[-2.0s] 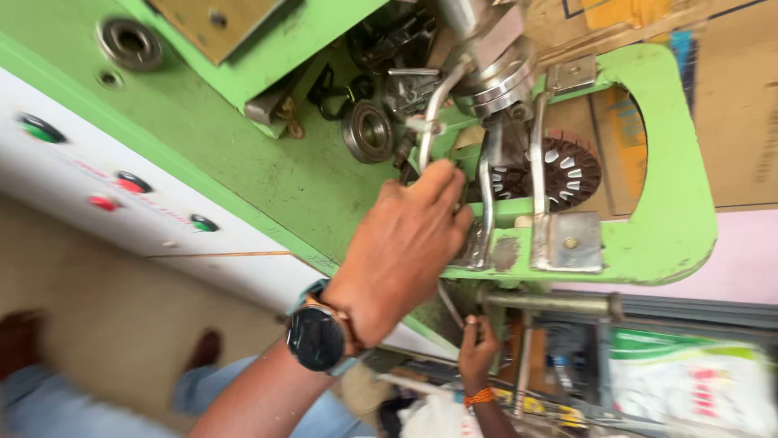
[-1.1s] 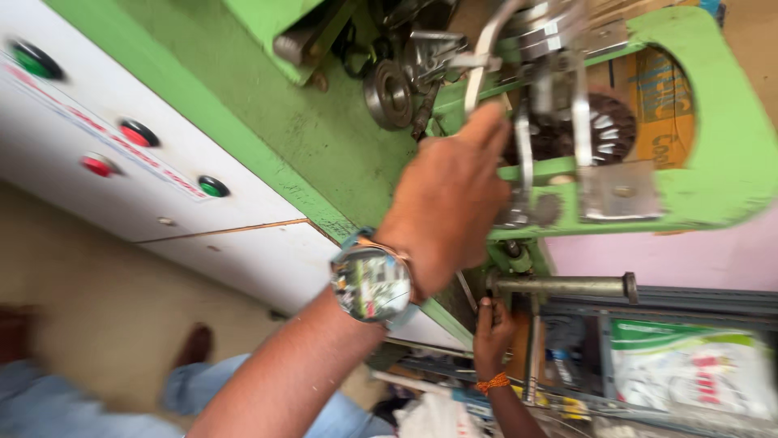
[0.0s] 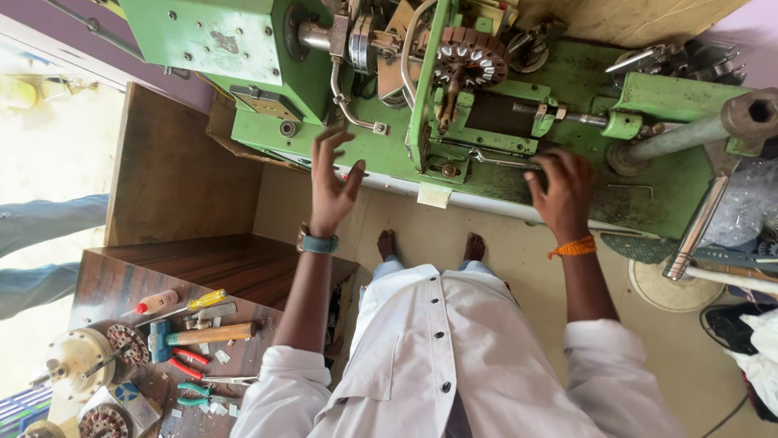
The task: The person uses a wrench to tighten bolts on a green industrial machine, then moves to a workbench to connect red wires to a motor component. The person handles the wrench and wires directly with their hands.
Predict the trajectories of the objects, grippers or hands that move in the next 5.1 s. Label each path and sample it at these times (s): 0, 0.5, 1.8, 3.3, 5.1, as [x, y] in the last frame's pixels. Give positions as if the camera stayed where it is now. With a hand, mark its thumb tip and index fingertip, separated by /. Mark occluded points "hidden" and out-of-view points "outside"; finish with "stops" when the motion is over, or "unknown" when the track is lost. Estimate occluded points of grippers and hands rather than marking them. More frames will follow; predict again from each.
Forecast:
steel ring wrench: [511, 163] [518, 174] [436, 222] [587, 220] hidden
left hand: [365, 163]/[358, 136] [412, 130]/[433, 118] [423, 115]/[443, 108] [442, 140]/[455, 118] [467, 130]/[457, 86]
right hand: [534, 173]/[542, 164] [531, 187]/[535, 185] [436, 212]/[427, 204] [619, 201]/[630, 189] [481, 217]/[478, 222]

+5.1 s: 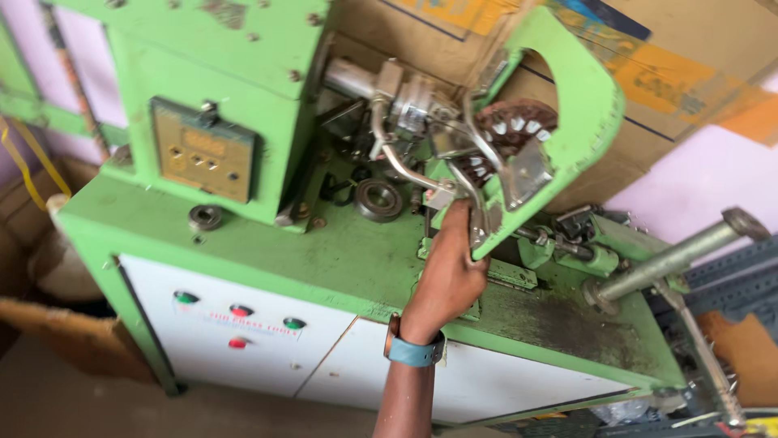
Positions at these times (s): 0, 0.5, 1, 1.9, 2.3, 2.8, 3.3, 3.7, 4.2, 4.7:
steel ring wrench: hidden hidden hidden [411, 364] [439, 342] [458, 392] [546, 377] [580, 219] [584, 325] [605, 300]
left hand: [482, 253]/[477, 198] [480, 241]/[480, 195] [461, 258]/[458, 206] [381, 320]/[345, 274] [434, 322]/[409, 248] [415, 320]/[425, 266] [420, 327]/[433, 270] [417, 324]/[427, 271] [396, 339]/[388, 297] [413, 325]/[428, 271]

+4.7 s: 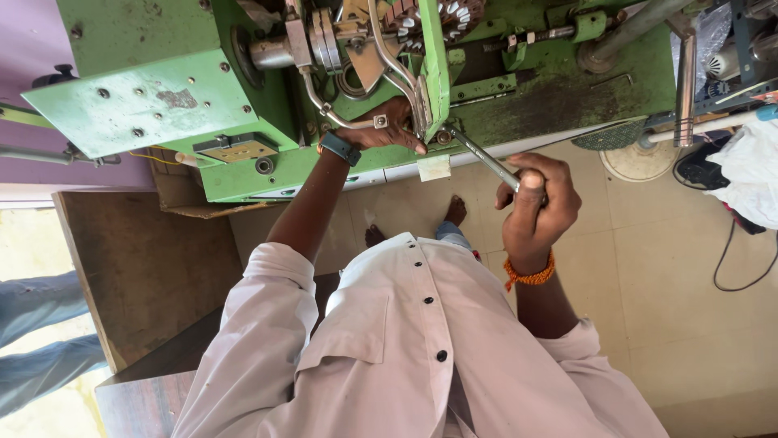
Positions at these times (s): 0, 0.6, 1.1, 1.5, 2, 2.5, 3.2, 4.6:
steel ring wrench: [491, 162] [483, 135] [511, 123] [530, 116] [476, 144] [493, 91] [502, 86] [447, 110]
curved steel winding arm on spindle: [321, 106] [321, 106] [321, 106] [321, 106] [321, 106] [321, 106] [319, 101] [300, 37]
left hand: [421, 151]/[428, 89] [423, 163]/[427, 91] [427, 152]/[432, 80] [428, 142]/[432, 86] [423, 146]/[427, 96] [430, 143]/[423, 93] [359, 139]/[361, 135] [323, 103]/[309, 95]
right hand: [532, 171]/[516, 159] [502, 131]/[486, 124] outside [653, 80]/[611, 75] [516, 143]/[509, 143] [591, 40]/[564, 34] [588, 57]/[564, 67] [449, 102]/[441, 107]

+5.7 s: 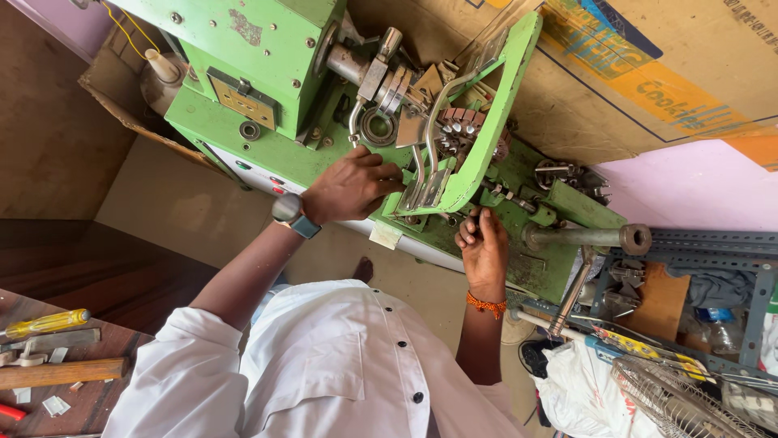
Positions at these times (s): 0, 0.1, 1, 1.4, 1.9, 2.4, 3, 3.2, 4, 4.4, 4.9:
curved steel winding arm on spindle: [354, 124] [353, 121] [390, 26] [353, 112] [354, 128] stops
left hand: [380, 195]/[398, 187] [381, 184]/[400, 172] [353, 124]/[348, 119] [386, 173]/[380, 158] [364, 185]/[387, 184] [348, 189]/[366, 178] [376, 203]/[387, 184] [372, 207]/[387, 184] [363, 208]/[384, 181] [365, 209]/[384, 182] [371, 208]/[390, 182]
right hand: [487, 213]/[475, 216] [487, 212]/[475, 216] [518, 220]/[506, 221] [559, 215]/[546, 215] [617, 223]/[593, 226] [589, 210]/[569, 215] [435, 207]/[417, 208] [420, 201]/[412, 206] [429, 236]/[421, 237] [388, 226]/[382, 227] [446, 188]/[436, 183]

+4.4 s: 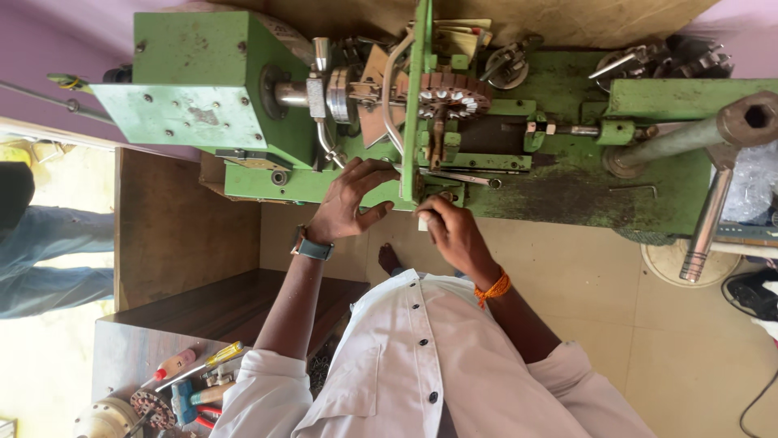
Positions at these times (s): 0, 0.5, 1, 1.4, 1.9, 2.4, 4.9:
curved steel winding arm on spindle: [326, 146] [326, 146] [326, 146] [326, 146] [326, 146] [362, 154] hidden
left hand: [390, 207]/[397, 174] [396, 203]/[403, 172] [396, 204]/[405, 170] [394, 205]/[405, 168] [403, 183]/[416, 157] outside outside
right hand: [427, 212]/[424, 215] [458, 156]/[446, 154] [446, 175]/[443, 177] [476, 160]/[472, 160] [483, 102]/[485, 100] [497, 124]/[500, 115] outside

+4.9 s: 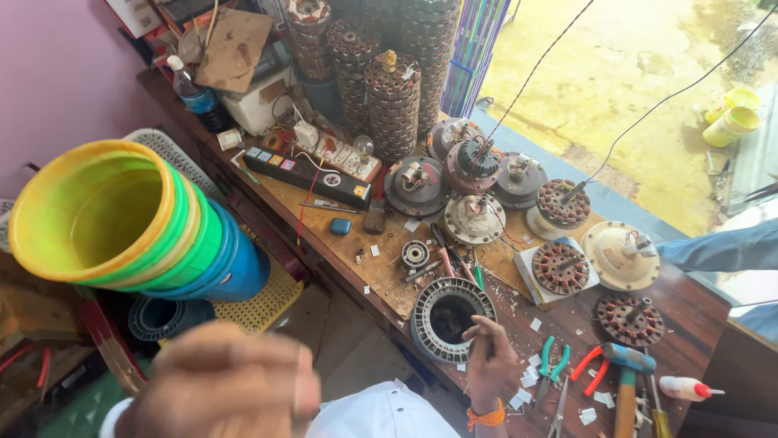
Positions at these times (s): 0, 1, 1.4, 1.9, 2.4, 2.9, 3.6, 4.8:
dark grey ceiling fan motor: [416, 186] [409, 207] [399, 212] [457, 285] [460, 297] stops
red test wires: [303, 215] [303, 215] [303, 215] [303, 215] [303, 215] [313, 223] [371, 296] [282, 250]
left hand: [315, 327]/[323, 323] [421, 213]/[418, 200] [401, 218]/[402, 202] [447, 297]/[468, 288] [432, 287]/[457, 261] [326, 229]/[309, 205] [392, 337]/[400, 348] [282, 296]/[272, 281]
right hand: [483, 328]/[477, 316] [486, 319]/[484, 306] [495, 317]/[494, 304] [527, 412]/[525, 399] [509, 408]/[510, 396] [475, 401]/[472, 392] [388, 412]/[388, 407] outside

